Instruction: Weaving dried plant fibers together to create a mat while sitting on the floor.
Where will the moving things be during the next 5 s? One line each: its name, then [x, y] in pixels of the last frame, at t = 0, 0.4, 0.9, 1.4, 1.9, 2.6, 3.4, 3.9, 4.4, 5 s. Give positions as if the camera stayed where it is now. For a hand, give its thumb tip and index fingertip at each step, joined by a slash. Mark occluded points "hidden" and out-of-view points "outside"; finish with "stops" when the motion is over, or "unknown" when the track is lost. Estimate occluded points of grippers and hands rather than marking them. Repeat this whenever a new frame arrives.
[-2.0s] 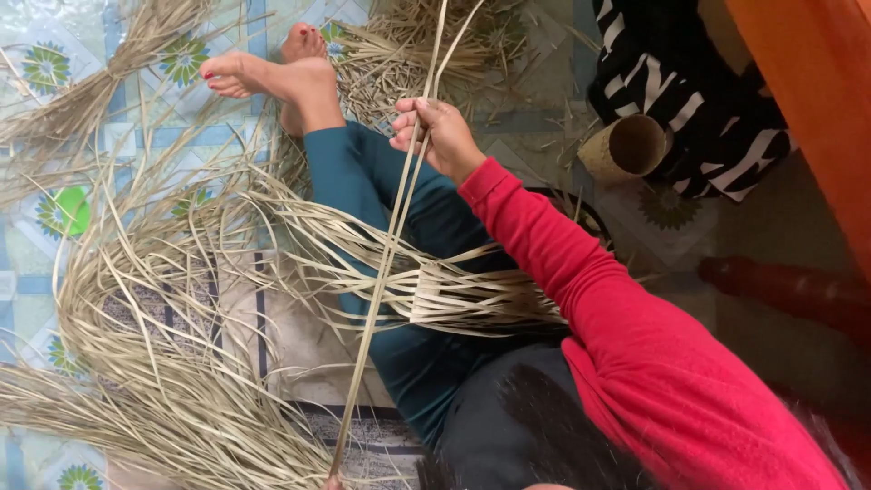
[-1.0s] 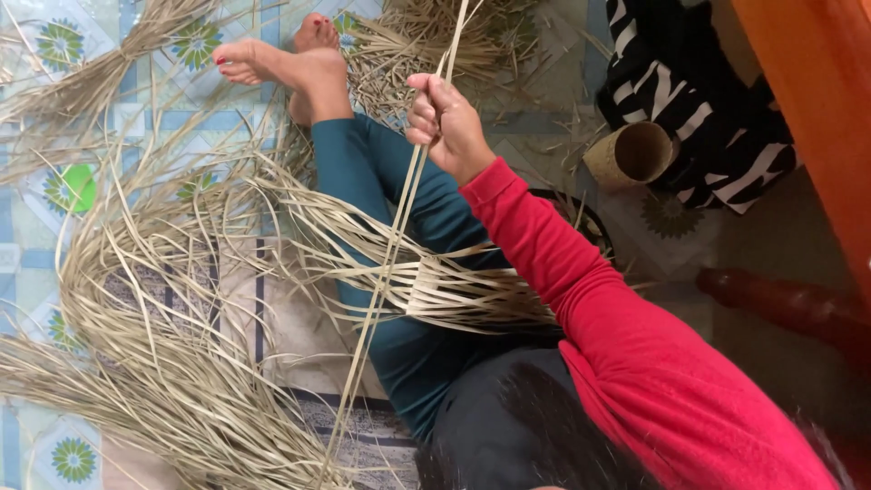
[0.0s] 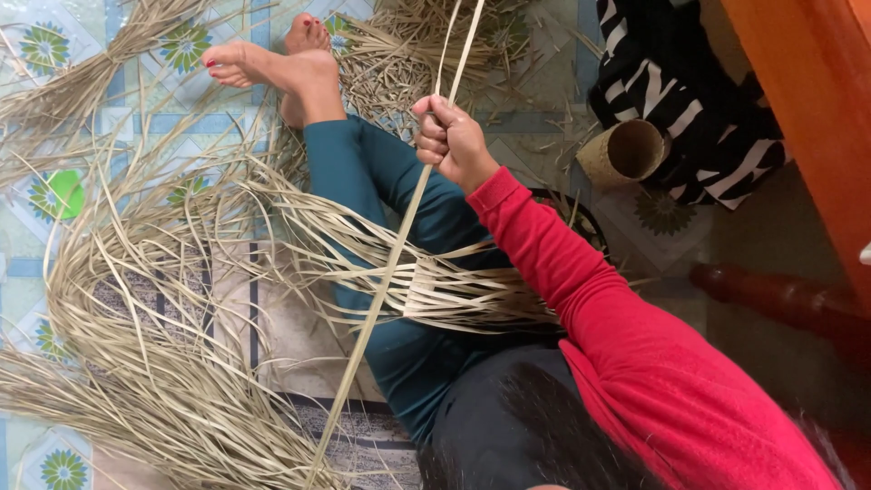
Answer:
long dried fiber strips: [404, 231] [406, 211] [391, 176] [398, 183] [406, 212] [356, 187] [384, 198] [289, 180] [321, 181] [311, 196]
left hand: [213, 68]/[214, 68] [210, 84]/[212, 79] [384, 248]/[392, 234] [378, 252]/[384, 249] [384, 270]/[395, 265] [342, 284]/[359, 278] [302, 362]/[316, 359] [303, 319]/[321, 306] [337, 278]/[327, 259] [354, 264]/[347, 250]
right hand: [438, 96]/[420, 108] [431, 97]/[416, 108] [379, 147]/[365, 166] [395, 229]/[361, 217] [382, 226]/[390, 227] [416, 133]/[402, 130] [479, 8]/[480, 20] unknown

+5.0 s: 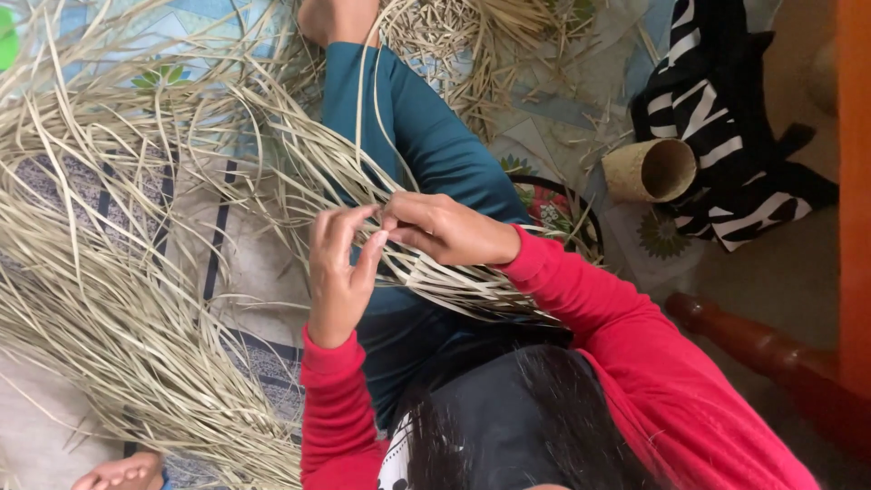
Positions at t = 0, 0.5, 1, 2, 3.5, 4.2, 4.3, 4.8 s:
long dried fiber strips: [359, 143] [361, 140] [367, 135] [353, 278] [307, 299] [343, 276] [344, 273] [328, 262]
left hand: [385, 231]/[379, 214] [394, 223]/[392, 227] [398, 213]/[402, 214] [262, 343]/[256, 351] [232, 263]/[225, 269] [174, 268]/[178, 269] [177, 268]/[180, 267] [134, 269]/[127, 269]
right hand: [389, 236]/[400, 236] [400, 219]/[404, 223] [404, 205]/[407, 217] [416, 230]/[413, 231] [389, 367]/[393, 358] [521, 282]/[516, 288] [526, 276]/[519, 284] [538, 258]/[526, 259]

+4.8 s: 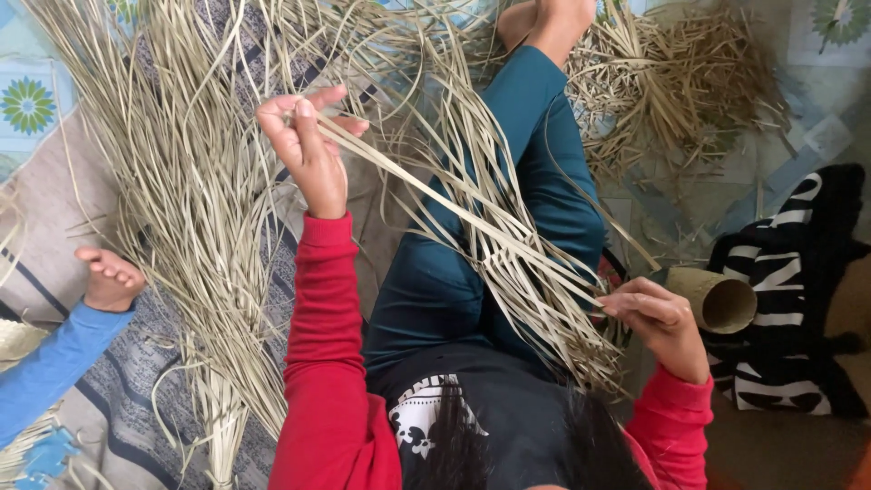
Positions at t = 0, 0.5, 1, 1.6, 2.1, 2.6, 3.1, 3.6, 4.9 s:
long dried fiber strips: [456, 208] [441, 167] [453, 180] [500, 219] [499, 237] [494, 243] hidden hidden hidden
left hand: [297, 105]/[291, 101] [278, 51]/[274, 34] [272, 49]/[261, 25] [496, 238]/[502, 232] [499, 243]/[501, 245] [487, 246]/[487, 242] [498, 254]/[495, 256] [491, 260]/[494, 257] [489, 244]/[493, 247]
right hand: [612, 313]/[603, 307] [614, 296]/[613, 286] [626, 298]/[627, 293] [528, 226]/[524, 230] [510, 234]/[511, 242] [501, 238]/[521, 237] [506, 241]/[525, 239] [501, 261]/[510, 258] [499, 257]/[512, 263]

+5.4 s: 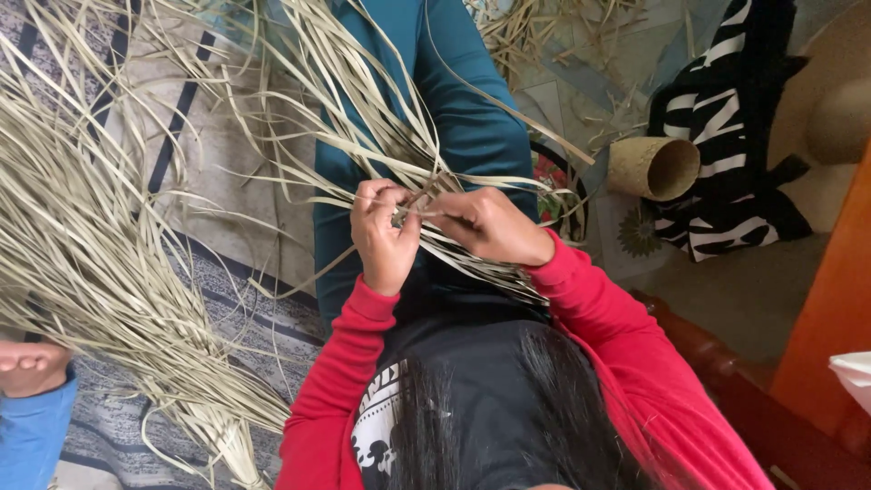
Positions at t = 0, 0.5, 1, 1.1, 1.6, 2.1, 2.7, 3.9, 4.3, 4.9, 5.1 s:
partly woven fiber mat: [425, 211] [434, 208] [432, 214] [431, 214] [431, 222] [422, 212] [432, 218] [437, 219] [435, 224] [435, 221] [445, 224]
left hand: [422, 198]/[414, 201] [427, 202]/[422, 214] [422, 208]/[423, 206] [421, 206]/[423, 206] [423, 208]/[420, 206] [421, 203]/[420, 211] [417, 203]/[413, 213] [430, 199]/[432, 201] [434, 198]/[434, 200] [436, 208]/[432, 214] [432, 201]/[428, 205]
right hand: [435, 220]/[436, 224] [422, 206]/[420, 202] [430, 210]/[423, 201] [432, 213]/[429, 214] [438, 211]/[426, 208] [393, 183]/[421, 184] [442, 223]/[452, 221] [452, 223]/[457, 223] [441, 227]/[449, 204] [435, 218]/[451, 219] [435, 222]/[453, 226]

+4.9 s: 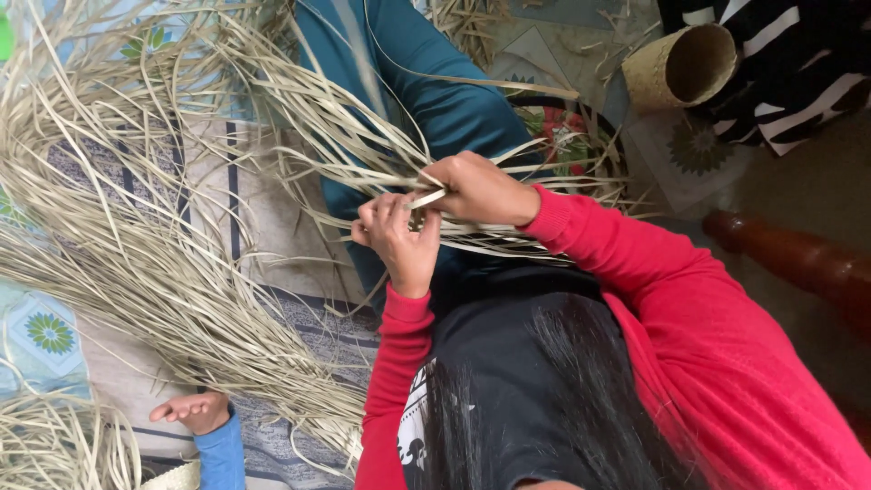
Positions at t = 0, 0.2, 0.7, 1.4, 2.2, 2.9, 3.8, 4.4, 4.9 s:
partly woven fiber mat: [429, 211] [428, 214] [430, 193] [431, 201] [435, 198] [433, 199] [445, 197] [451, 215] [461, 207]
left hand: [429, 197]/[425, 205] [422, 193]/[417, 198] [435, 184]/[434, 192] [421, 185]/[417, 185] [431, 183]/[426, 181] [434, 189]/[428, 187] [434, 188]/[428, 184] [425, 187]/[414, 192] [430, 192]/[425, 190]
right hand: [426, 209]/[441, 205] [401, 221]/[420, 218] [418, 178]/[437, 167] [438, 196]/[441, 183] [431, 194]/[443, 192] [406, 181]/[410, 172] [446, 190]/[445, 178] [446, 195]/[475, 165] [434, 183]/[457, 179]

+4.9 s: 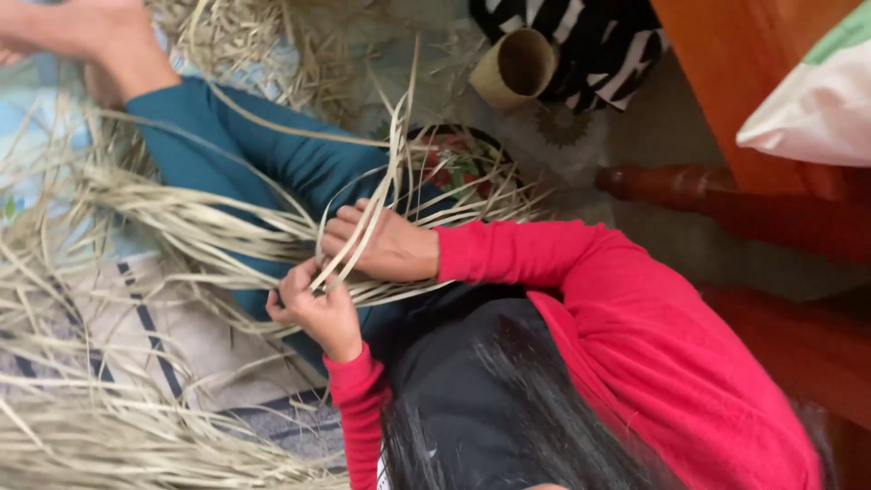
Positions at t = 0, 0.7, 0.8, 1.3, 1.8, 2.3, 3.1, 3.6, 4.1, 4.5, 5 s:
partly woven fiber mat: [361, 265] [351, 277] [343, 276] [352, 270] [350, 272] [314, 289] [304, 286] [295, 292] [298, 284] [279, 315] [293, 306]
left hand: [332, 259]/[326, 260] [340, 254]/[324, 262] [335, 254]/[322, 260] [324, 252]/[328, 261] [190, 275]/[199, 274] [289, 329]/[268, 322] [302, 292]/[298, 295] [299, 309]/[288, 308] [302, 311]/[292, 310] [297, 311]/[297, 316] [304, 306]/[304, 310]
right hand: [318, 260]/[339, 246] [317, 286]/[323, 286] [309, 268]/[300, 264] [353, 277]/[363, 274] [376, 249]/[380, 251] [327, 283]/[307, 262] [287, 293]/[289, 286] [302, 300]/[296, 298] [329, 303]/[328, 301] [264, 341]/[263, 350] [276, 320]/[280, 318]

